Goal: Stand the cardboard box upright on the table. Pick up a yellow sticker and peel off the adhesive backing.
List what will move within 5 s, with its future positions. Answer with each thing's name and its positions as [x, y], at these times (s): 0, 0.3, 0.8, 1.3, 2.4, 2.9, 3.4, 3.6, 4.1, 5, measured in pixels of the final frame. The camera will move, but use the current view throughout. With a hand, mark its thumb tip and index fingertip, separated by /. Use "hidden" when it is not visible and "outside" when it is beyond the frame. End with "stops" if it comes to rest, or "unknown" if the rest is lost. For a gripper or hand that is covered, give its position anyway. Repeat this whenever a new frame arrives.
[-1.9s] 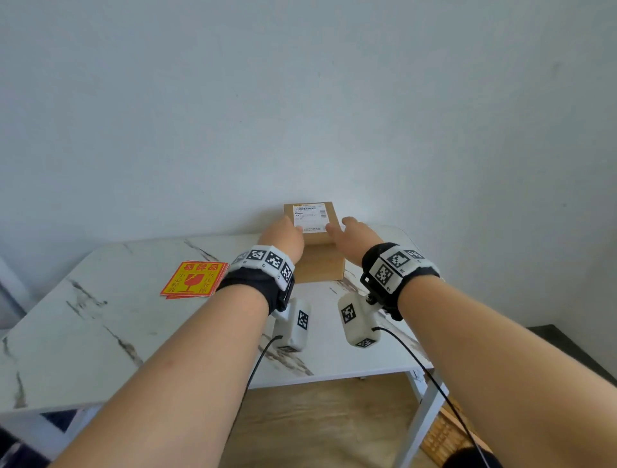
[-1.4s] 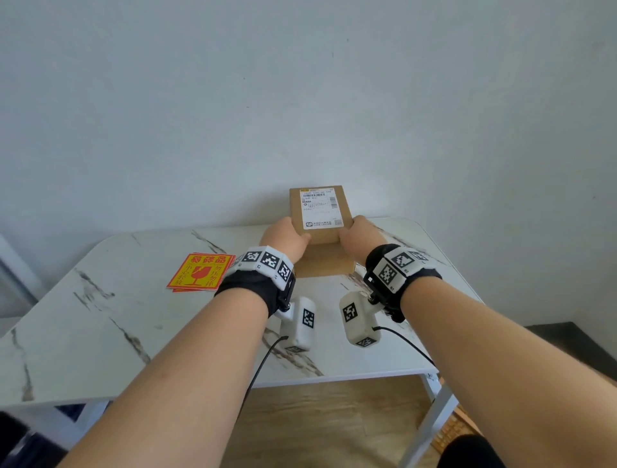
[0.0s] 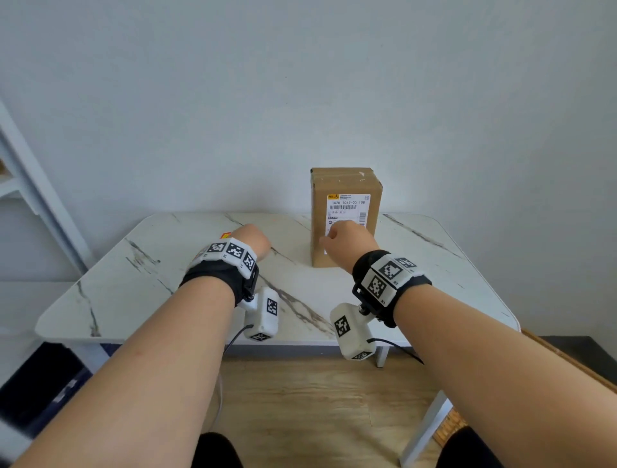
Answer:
yellow and red fragile sticker: [227, 235] [227, 235] [227, 235] [244, 255] [256, 281] [286, 279] [333, 295] [336, 301] [336, 298] [354, 294]
left hand: [260, 245]/[258, 250] [222, 261]/[223, 247] [220, 271]/[219, 257] [238, 272]/[235, 269] [235, 267]/[237, 263] [274, 247]/[274, 246] [303, 284]/[304, 280] [312, 294]/[311, 292] [313, 293]/[313, 297] [324, 286]/[323, 287]
right hand: [329, 238]/[332, 250] [280, 253]/[278, 255] [261, 259]/[262, 271] [259, 262]/[266, 263] [271, 283]/[280, 273] [312, 260]/[296, 261] [350, 277]/[346, 249] [341, 286]/[333, 280] [333, 292]/[326, 292] [355, 267]/[356, 273]

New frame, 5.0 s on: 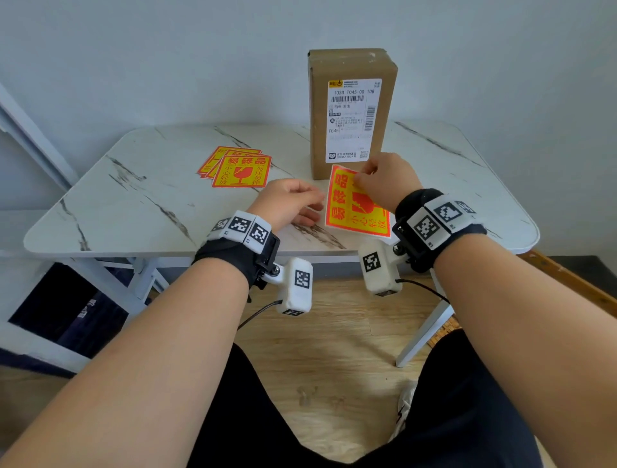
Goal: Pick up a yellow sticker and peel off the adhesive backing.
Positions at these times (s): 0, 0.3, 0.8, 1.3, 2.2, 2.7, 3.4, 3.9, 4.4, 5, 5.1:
yellow and red fragile sticker: [358, 202] [359, 199] [357, 198] [351, 202] [344, 204] [343, 204] [340, 204] [341, 204] stops
left hand: [325, 194]/[324, 197] [324, 205]/[326, 208] [318, 208]/[321, 208] [318, 203]/[321, 207] [320, 203]/[323, 204] [321, 203]/[325, 205] [322, 203]/[324, 207] [322, 204]/[324, 206] [323, 207]/[325, 210] [322, 204]/[325, 210] [318, 203]/[322, 209]
right hand: [360, 173]/[361, 181] [375, 172]/[371, 179] [375, 173]/[369, 181] [345, 189]/[346, 189] [327, 208]/[329, 208] [328, 204]/[330, 207] [330, 211]/[326, 210] [328, 207]/[329, 209] [327, 209]/[327, 208] [331, 208]/[329, 209] [337, 203]/[335, 206]

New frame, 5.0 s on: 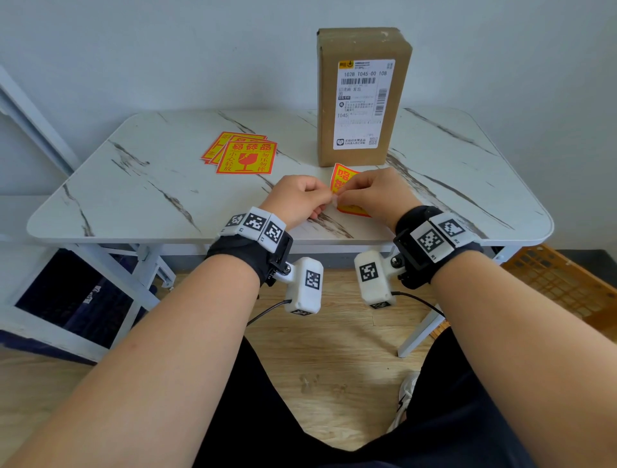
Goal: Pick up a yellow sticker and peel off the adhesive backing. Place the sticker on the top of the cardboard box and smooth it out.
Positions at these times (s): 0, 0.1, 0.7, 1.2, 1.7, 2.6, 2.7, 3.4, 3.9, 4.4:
yellow and red fragile sticker: [349, 190] [352, 188] [358, 169] [374, 154] [355, 150] [355, 144] [353, 128] [370, 10] [371, 5] [367, 15]
white sticker backing paper: hidden [335, 197] [318, 175] [248, 177] [267, 173] hidden hidden hidden hidden hidden
left hand: [330, 192]/[332, 198] [325, 190]/[329, 198] [285, 178]/[276, 191] [212, 174]/[207, 183] [221, 141]/[231, 128] [335, 126]/[329, 136] [329, 116]/[327, 133] [341, 36]/[336, 22] [346, 11]/outside [341, 34]/[316, 6]
right hand: [338, 196]/[337, 197] [345, 191]/[342, 194] [389, 158]/[388, 165] [401, 142]/[397, 149] [385, 132]/[379, 135] [370, 115]/[363, 112] [380, 111]/[383, 98] [395, 30]/[398, 28] [397, 14]/outside [393, 23]/[404, 3]

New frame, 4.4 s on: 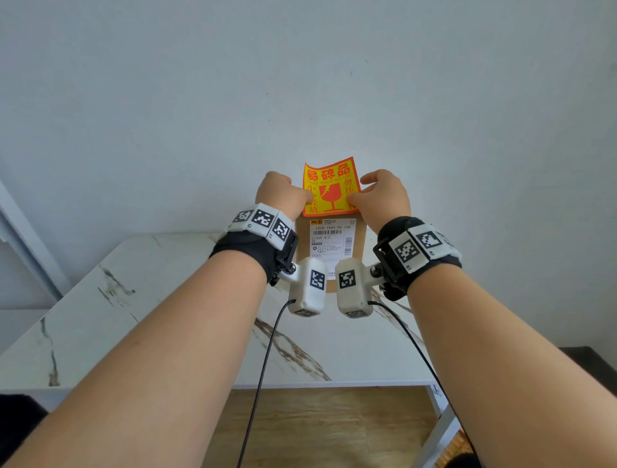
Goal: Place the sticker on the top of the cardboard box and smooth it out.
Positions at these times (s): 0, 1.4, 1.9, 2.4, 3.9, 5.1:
brown cardboard box with shipping label: [331, 241] [331, 241] [331, 241] [331, 241] [331, 242] [318, 211]
yellow and red fragile sticker: [331, 188] [334, 199] [330, 200] [330, 200] [331, 199] [318, 175]
left hand: [312, 199]/[290, 186] [306, 195]/[328, 192] [313, 200]/[321, 196] [318, 195]/[321, 187] [291, 192]/[295, 205] [297, 229]/[274, 213]
right hand: [352, 193]/[360, 178] [359, 203]/[342, 183] [350, 193]/[333, 188] [347, 191]/[338, 182] [377, 206]/[363, 204] [350, 225]/[354, 208]

